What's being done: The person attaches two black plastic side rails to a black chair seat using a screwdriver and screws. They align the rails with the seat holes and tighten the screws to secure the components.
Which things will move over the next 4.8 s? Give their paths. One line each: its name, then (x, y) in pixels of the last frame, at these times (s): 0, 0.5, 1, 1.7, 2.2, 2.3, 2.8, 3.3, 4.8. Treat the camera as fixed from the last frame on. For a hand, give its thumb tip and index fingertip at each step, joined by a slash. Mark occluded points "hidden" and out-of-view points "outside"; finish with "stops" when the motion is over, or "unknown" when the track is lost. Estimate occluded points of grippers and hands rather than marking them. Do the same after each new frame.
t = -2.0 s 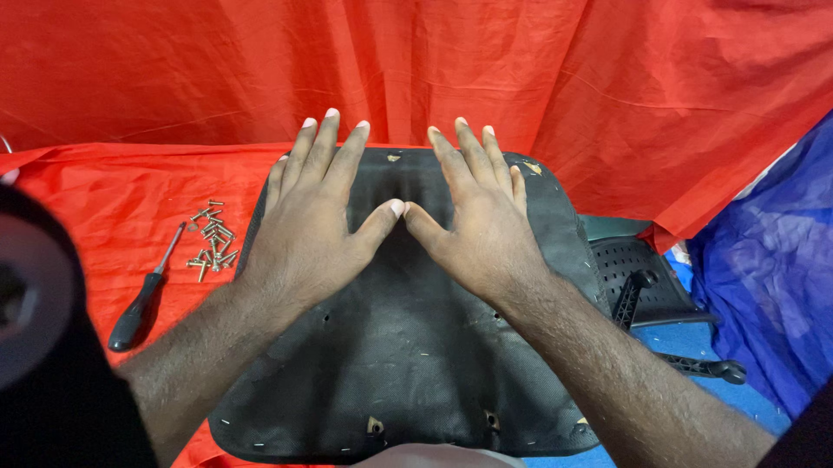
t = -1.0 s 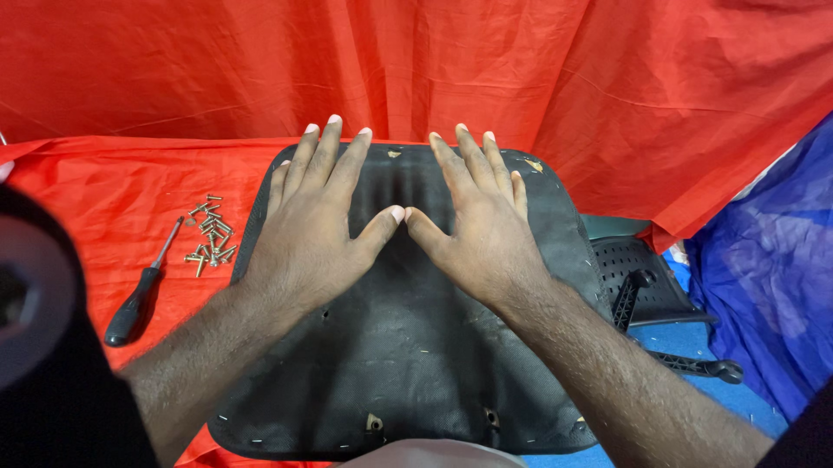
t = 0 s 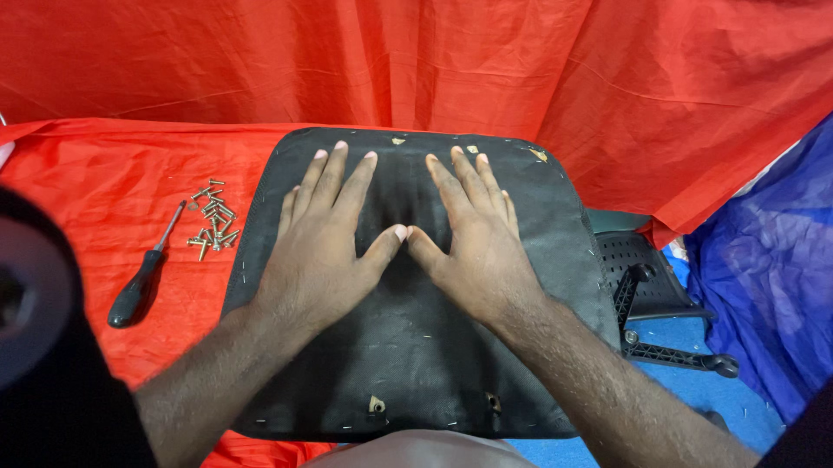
left hand: (398, 233)/(364, 156) (387, 256)/(347, 292) (383, 300)/(356, 227) (514, 333)/(493, 263) (638, 362)/(623, 287) (661, 365)/(646, 295) (695, 356)/(685, 283) (792, 331)/(779, 262) (813, 430)/(772, 379)
right hand: (409, 236)/(437, 159) (401, 268)/(437, 279) (397, 309)/(429, 231) (519, 345)/(551, 271) (647, 372)/(680, 306) (665, 377)/(698, 312) (697, 371)/(733, 310) (750, 350)/(780, 294) outside

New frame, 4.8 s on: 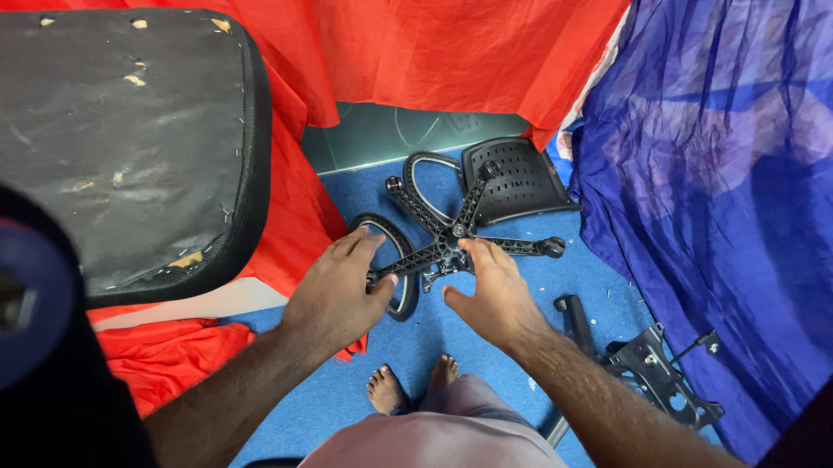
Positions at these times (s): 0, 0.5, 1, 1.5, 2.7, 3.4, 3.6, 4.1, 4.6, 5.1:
black plastic loop side rail: (388, 264) (388, 264) (388, 264) (388, 264) (400, 244) (433, 288) (445, 284) (441, 270) (393, 217) (219, 214)
left hand: (389, 281)/(373, 236) (401, 276)/(385, 244) (424, 277)/(412, 261) (409, 270)/(401, 266) (430, 269)/(411, 268) (471, 286)/(449, 297) (481, 278)/(466, 293) (450, 213)/(459, 242) (329, 99)/(356, 116) (17, 49)/(117, 84)
right hand: (447, 292)/(466, 240) (459, 285)/(475, 247) (455, 280)/(464, 258) (421, 295)/(425, 284) (427, 312)/(433, 314) (467, 304)/(462, 306) (482, 297)/(475, 297) (473, 227)/(471, 231) (392, 176)/(368, 218) (167, 191)/(216, 234)

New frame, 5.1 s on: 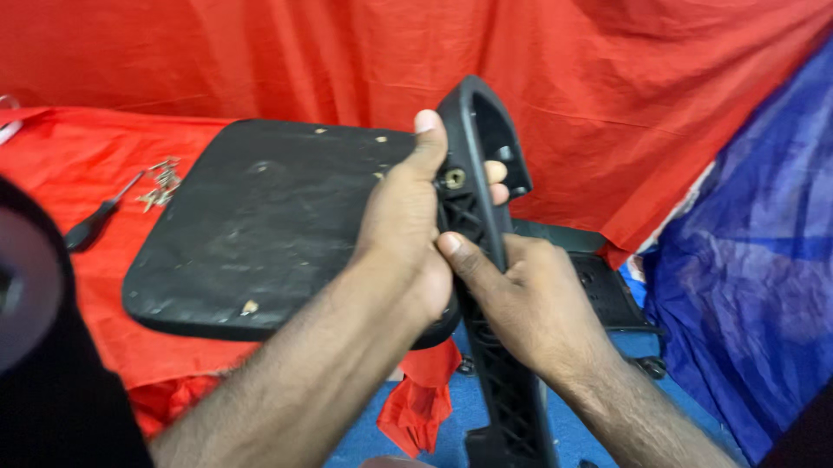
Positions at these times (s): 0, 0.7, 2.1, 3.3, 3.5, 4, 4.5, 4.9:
black plastic loop side rail: (492, 279) (327, 281) (170, 187) (257, 340) (277, 352) (343, 364) (355, 371) (364, 405)
small metal screw: hidden (349, 187) hidden (315, 205) stops
left hand: (423, 115)/(475, 153) (78, 179)/(116, 196) outside outside/(54, 323) (49, 318)/(110, 274) (198, 325)/(243, 308) (227, 331)/(266, 356) (308, 333)/(310, 346)
right hand: (458, 252)/(487, 300) (356, 180)/(339, 173) (337, 227)/(341, 245) (380, 365)/(367, 384) (402, 323)/(372, 352) (431, 310)/(424, 332) (431, 310)/(433, 330) (385, 321)/(399, 345)

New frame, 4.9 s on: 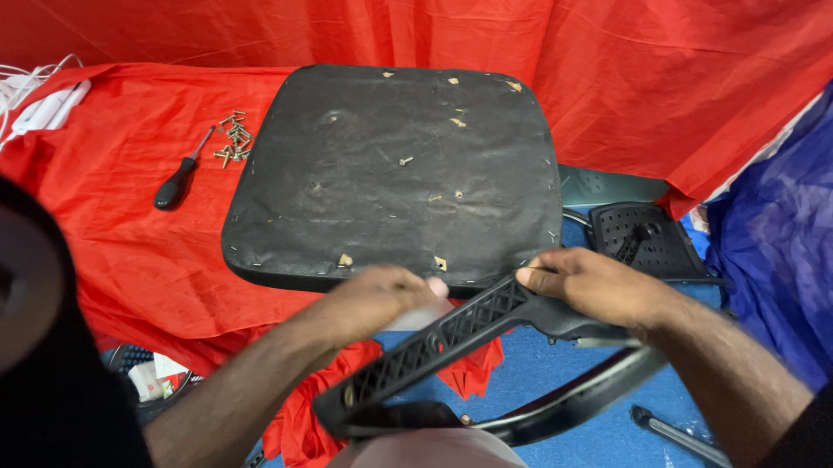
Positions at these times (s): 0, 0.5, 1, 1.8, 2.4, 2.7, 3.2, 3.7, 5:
black plastic loop side rail: (488, 358) (557, 324) (543, 207) (434, 145) (350, 87) (339, 89) (361, 67) (413, 45) (407, 33)
left hand: (437, 285)/(428, 299) (514, 319)/(500, 307) (471, 189)/(454, 194) (390, 138)/(382, 150) (317, 85)/(302, 68) (314, 111)/(299, 87) (325, 102)/(308, 70) (359, 80)/(336, 66) (349, 64)/(350, 73)
right hand: (513, 274)/(520, 299) (553, 193)/(555, 193) (564, 217)/(573, 201) (524, 252)/(534, 243) (515, 221)/(529, 198) (506, 221)/(526, 198) (505, 179)/(528, 162) (513, 124)/(523, 116) (498, 86)/(511, 78)

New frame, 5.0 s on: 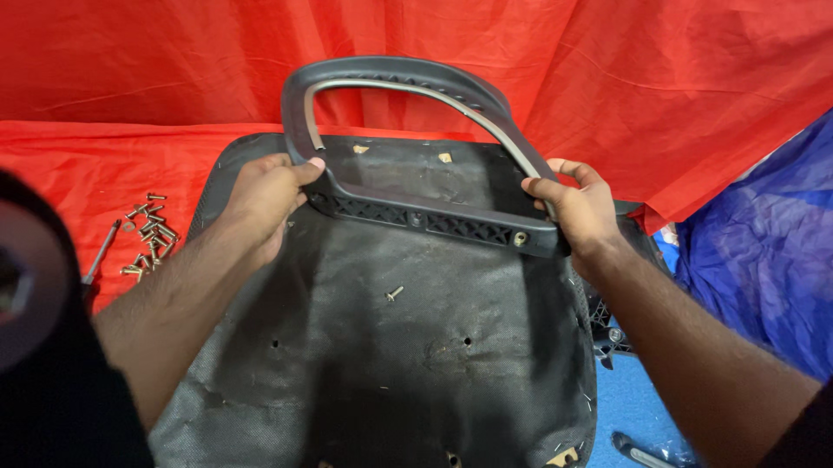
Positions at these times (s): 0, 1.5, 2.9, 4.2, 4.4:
black plastic loop side rail: (416, 159) (402, 157) (381, 165) stops
left hand: (317, 160)/(318, 170) (304, 174)/(291, 187) (646, 454)/(639, 452) (811, 342)/(796, 346) (797, 323)/(784, 328)
right hand: (526, 184)/(539, 166) (520, 177)/(537, 164) (604, 417)/(604, 381) (808, 385)/(787, 374) (791, 367)/(770, 356)

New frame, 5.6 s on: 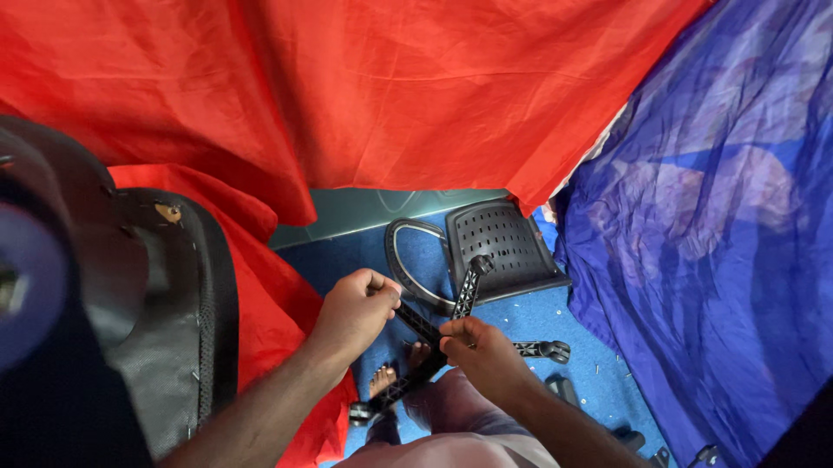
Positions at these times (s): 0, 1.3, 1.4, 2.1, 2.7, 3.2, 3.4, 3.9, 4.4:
left hand: (393, 293)/(397, 294) (460, 307)/(457, 312) (470, 313)/(466, 317) (481, 274)/(471, 281) (459, 257)/(453, 262) (458, 261)/(451, 266) (450, 267)/(446, 270) (437, 271)/(434, 276) (438, 262)/(427, 269)
right hand: (444, 343)/(442, 334) (498, 365)/(494, 358) (510, 358)/(507, 350) (524, 323)/(520, 321) (476, 285)/(474, 293) (439, 307)/(451, 298) (434, 303)/(449, 291) (439, 323)/(450, 311) (418, 276)/(429, 278)

